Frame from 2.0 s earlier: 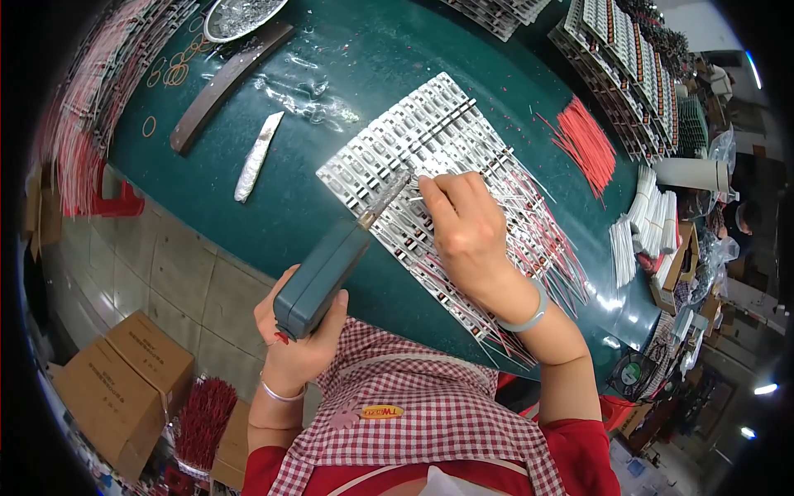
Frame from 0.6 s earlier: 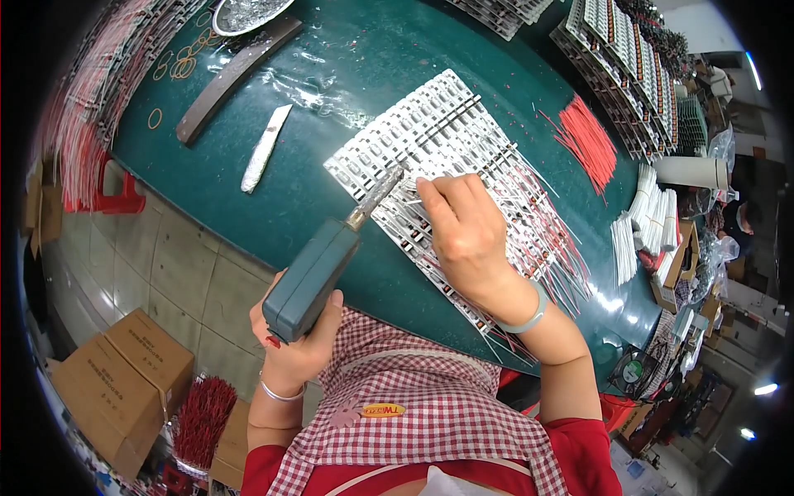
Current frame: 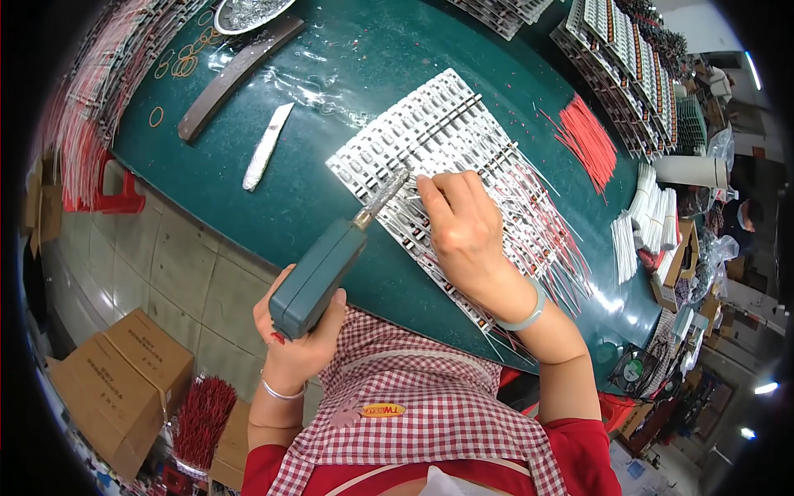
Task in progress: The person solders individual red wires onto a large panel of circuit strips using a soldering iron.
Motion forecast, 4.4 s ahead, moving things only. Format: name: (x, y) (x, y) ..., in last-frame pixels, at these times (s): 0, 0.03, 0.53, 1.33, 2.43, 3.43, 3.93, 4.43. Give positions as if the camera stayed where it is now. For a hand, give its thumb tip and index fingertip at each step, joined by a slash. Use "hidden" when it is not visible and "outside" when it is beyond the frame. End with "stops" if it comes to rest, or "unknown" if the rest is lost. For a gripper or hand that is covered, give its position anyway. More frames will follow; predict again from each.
teal soldering gun: (323, 272) (320, 273) (312, 280) (310, 282) (327, 266) (290, 263) (291, 256) (259, 201)
small bunch of white wires: (416, 182) (414, 182) (408, 188) (404, 190) (413, 183) (465, 159) (477, 116) (624, 215)
left hand: (337, 294)/(329, 280) (337, 295)/(327, 281) (329, 300)/(318, 281) (328, 304)/(319, 289) (338, 289)/(329, 273) (318, 286)/(302, 259) (324, 280)/(307, 250) (304, 236)/(288, 199)
right hand: (434, 207)/(426, 180) (434, 207)/(426, 180) (430, 215)/(422, 186) (427, 213)/(414, 186) (436, 210)/(424, 183) (475, 189)/(465, 166) (480, 130)/(482, 127) (622, 220)/(626, 218)

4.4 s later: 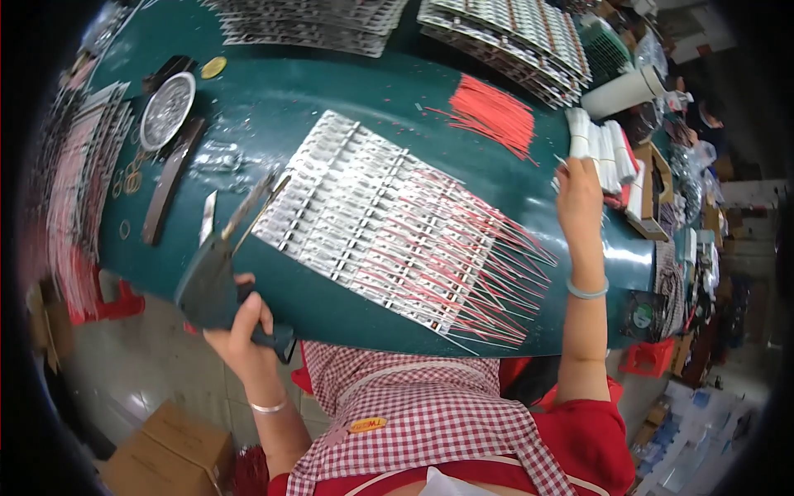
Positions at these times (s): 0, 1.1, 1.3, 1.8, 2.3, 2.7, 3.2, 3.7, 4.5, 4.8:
teal soldering gun: (211, 279) (230, 258) (230, 266) (223, 268) (221, 272) (220, 276) (234, 271) (232, 271) (301, 261) (336, 251)
circuit strip panel with wires: (372, 222) (404, 238) stops
small bunch of red wires: hidden hidden hidden hidden (481, 102) (477, 97) (471, 100) (460, 98) (414, 172) (412, 175)
left hand: (252, 297)/(233, 271) (266, 279)/(260, 257) (266, 285)/(262, 264) (262, 290)/(253, 267) (261, 295)/(251, 268) (260, 299)/(250, 272) (275, 297)/(261, 266) (278, 302)/(261, 265) (336, 286)/(312, 254) (361, 271)/(347, 258)
right hand: (561, 173)/(564, 170) (446, 324)/(442, 303) (493, 200)/(491, 184) (474, 120)/(477, 112) (495, 110)/(484, 103) (492, 105)/(489, 108) (485, 116)/(478, 112) (474, 123)/(472, 118) (433, 185)/(421, 168) (434, 192)/(420, 167)

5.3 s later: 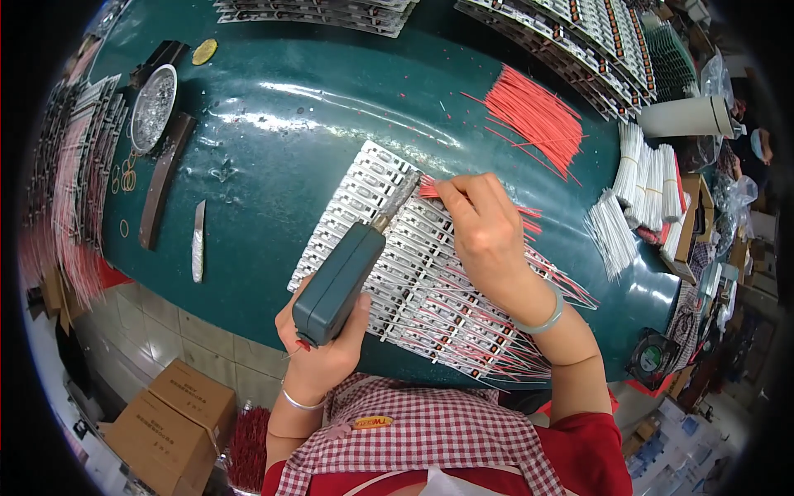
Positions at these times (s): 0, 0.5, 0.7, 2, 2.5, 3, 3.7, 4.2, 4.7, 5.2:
teal soldering gun: (342, 275) (330, 283) (321, 288) (315, 295) (330, 299) (301, 308) (326, 311) (306, 317) (320, 322) (309, 330)
small bunch of red wires: (432, 188) (431, 188) (432, 188) (423, 201) (418, 210) (417, 210) (412, 222) (412, 222) (404, 234) (404, 234)
left hand: (364, 299)/(351, 284) (361, 305)/(349, 294) (350, 306)/(337, 295) (346, 316)/(330, 299) (351, 320)/(339, 306) (337, 329)/(314, 303) (346, 328)/(334, 316) (335, 336)/(309, 308) (340, 338)/(327, 324) (335, 341)/(323, 328)
right hand: (457, 213)/(445, 183) (457, 213)/(444, 183) (455, 214)/(445, 183) (445, 224)/(438, 194) (441, 231)/(432, 202) (440, 232)/(433, 203) (433, 240)/(424, 211) (435, 243)/(426, 213) (430, 253)/(419, 224) (427, 252)/(418, 224)

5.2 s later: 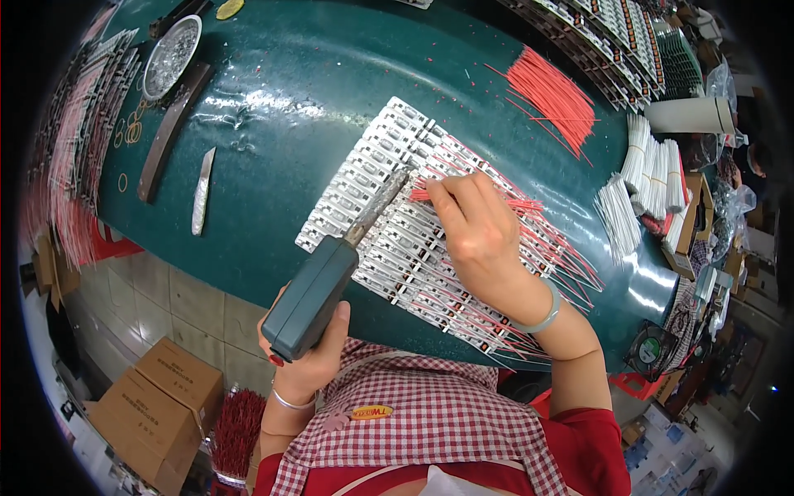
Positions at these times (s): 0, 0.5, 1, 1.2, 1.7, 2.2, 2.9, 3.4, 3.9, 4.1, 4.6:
teal soldering gun: (314, 291) (321, 292) (327, 293) (309, 302) (317, 303) (317, 306) (311, 316) (316, 313) (304, 323) (308, 323) (311, 324)
small bunch of red wires: (422, 193) (416, 204) (415, 206) (413, 205) (410, 214) (409, 214) (402, 220) (402, 219) (397, 229) stops
left hand: (341, 305)/(330, 289) (340, 310)/(330, 295) (341, 313)/(333, 298) (334, 315)/(322, 299) (335, 320)/(324, 304) (337, 323)/(328, 311) (330, 330)/(317, 314) (332, 330)/(325, 317) (325, 336)/(313, 320) (326, 338)/(316, 322) (327, 339)/(319, 326)
right hand: (444, 214)/(438, 184) (439, 223)/(431, 191) (437, 224)/(431, 194) (436, 223)/(429, 195) (435, 232)/(425, 201) (431, 232)/(424, 203) (433, 243)/(413, 212) (428, 241)/(415, 212) (429, 245)/(411, 222) (424, 247)/(412, 221) (419, 249)/(409, 221)

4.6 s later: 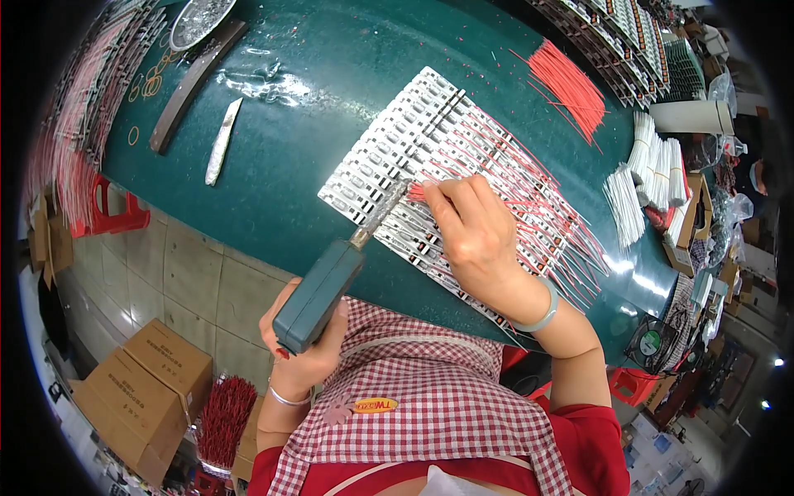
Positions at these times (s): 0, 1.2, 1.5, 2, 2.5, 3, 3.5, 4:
teal soldering gun: (323, 289) (316, 297) (306, 304) (310, 306) (303, 311) (300, 317) (312, 314) (296, 323)
small bunch of red wires: (418, 191) (410, 202) (409, 202) (402, 212) (400, 211) (395, 224) stops
left hand: (338, 306)/(331, 290) (333, 314)/(326, 297) (328, 317)/(316, 297) (328, 321)/(320, 304) (327, 323)/(318, 306) (321, 329)/(310, 312) (326, 330)/(317, 316) (318, 333)/(305, 318)
right hand: (441, 214)/(434, 183) (431, 223)/(424, 194) (432, 222)/(424, 194) (424, 230)/(418, 204) (423, 231)/(416, 203) (426, 240)/(406, 214) (420, 242)/(404, 215) (416, 241)/(407, 214)

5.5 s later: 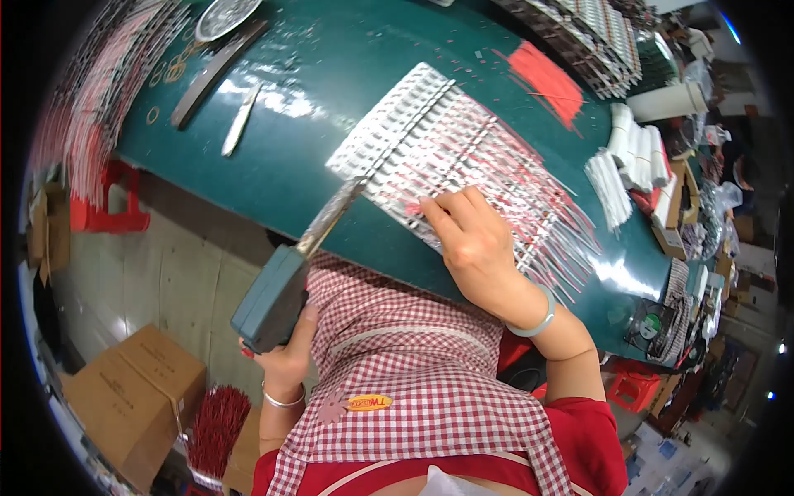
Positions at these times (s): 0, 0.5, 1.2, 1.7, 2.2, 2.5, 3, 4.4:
teal soldering gun: (275, 294) (256, 271) (233, 261) (163, 334) (171, 367) (160, 315) (161, 296) hidden
circuit strip panel with wires: (447, 179) (447, 179) (440, 198) (212, 103) (109, 62) (115, 53) stops
small bunch of red wires: (418, 207) (530, 106) hidden hidden hidden hidden hidden hidden
bare white circuit strip panel: hidden hidden outside outside outside outside (407, 25) (342, 144)
left hand: (305, 310)/(288, 286) (292, 285)/(267, 258) (274, 270)/(250, 250) (182, 318)/(165, 317) (186, 349)/(178, 348) (179, 301)/(166, 300) (186, 283)/(164, 275) unknown
right hand: (443, 227)/(428, 201) (534, 113)/(532, 102) (485, 180)/(499, 155) (284, 35)/(275, 25) (170, 36)/(169, 20) outside (454, 85)/(410, 34) (418, 179)/(424, 134)

